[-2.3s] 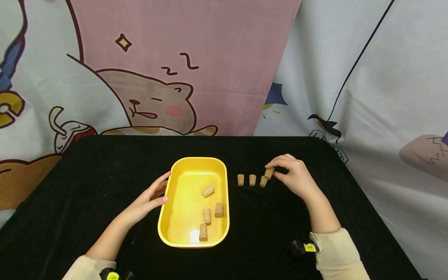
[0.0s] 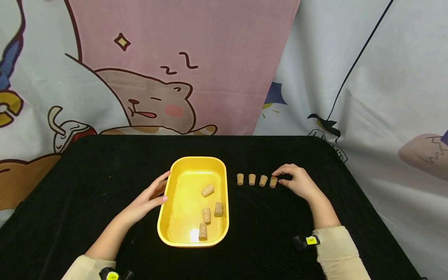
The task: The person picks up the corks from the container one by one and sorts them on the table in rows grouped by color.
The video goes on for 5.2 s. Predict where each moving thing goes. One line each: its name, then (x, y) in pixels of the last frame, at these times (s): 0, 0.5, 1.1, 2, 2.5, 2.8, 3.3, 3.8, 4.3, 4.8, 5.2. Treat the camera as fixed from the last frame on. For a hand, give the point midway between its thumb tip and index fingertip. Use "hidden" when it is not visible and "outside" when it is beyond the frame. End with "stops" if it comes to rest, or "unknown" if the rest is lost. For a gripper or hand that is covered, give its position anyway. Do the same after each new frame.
light tan cork: (206, 215) (206, 215) (206, 215) (206, 215) (206, 215) (206, 215) (206, 215) (205, 215) (204, 213) (202, 209) (205, 202)
right hand: (282, 178) (277, 172) (258, 176) (223, 202) (212, 212) (210, 214) (209, 217) (210, 218) (208, 216) (206, 212) (209, 206)

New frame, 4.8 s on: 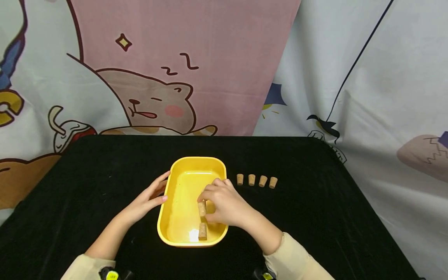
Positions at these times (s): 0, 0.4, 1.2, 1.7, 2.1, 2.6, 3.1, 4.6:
light tan cork: (202, 209) (205, 202) (237, 187) (243, 188) (243, 191) (243, 196) (242, 197) hidden
right hand: (206, 212) (209, 205) (242, 190) (248, 191) (248, 193) (248, 197) (248, 199) (208, 216)

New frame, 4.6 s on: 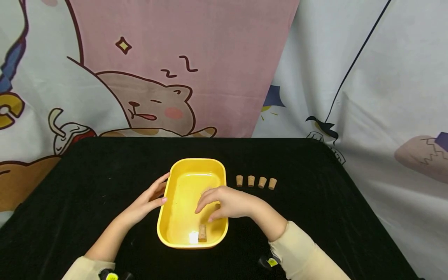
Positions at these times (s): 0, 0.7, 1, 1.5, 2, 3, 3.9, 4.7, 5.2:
light tan cork: (202, 233) (202, 233) (202, 233) (202, 233) (200, 231) (197, 212) (224, 196) (250, 193) (253, 195)
right hand: (208, 217) (206, 225) (205, 231) (207, 233) (205, 232) (203, 213) (230, 200) (255, 199) (257, 200)

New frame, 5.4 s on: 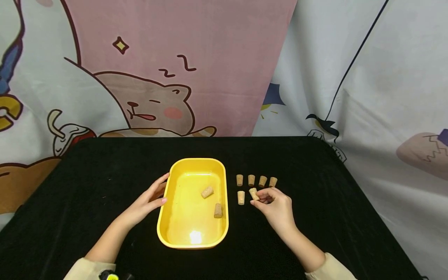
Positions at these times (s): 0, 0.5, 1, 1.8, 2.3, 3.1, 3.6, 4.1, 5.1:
right hand: (259, 200) (258, 202) (257, 204) (254, 195) (227, 191) (209, 187) (212, 188) stops

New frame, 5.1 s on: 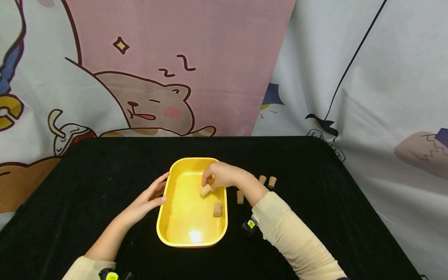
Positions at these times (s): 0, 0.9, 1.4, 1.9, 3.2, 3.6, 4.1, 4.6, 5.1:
light tan cork: (206, 190) (205, 185) (216, 186) (233, 189) (261, 190) (263, 193) (263, 196) stops
right hand: (212, 189) (212, 185) (224, 186) (241, 189) (268, 189) (269, 191) (269, 195) (269, 194) (266, 188)

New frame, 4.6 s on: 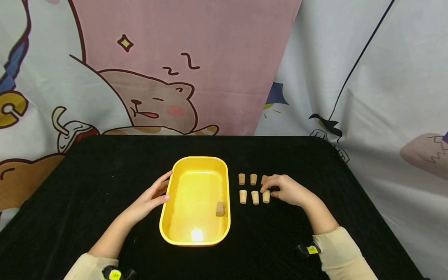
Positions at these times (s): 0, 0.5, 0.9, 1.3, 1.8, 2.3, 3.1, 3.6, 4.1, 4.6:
right hand: (272, 194) (270, 188) (257, 190) (242, 192) (221, 196) (217, 202) (222, 208) (224, 211) stops

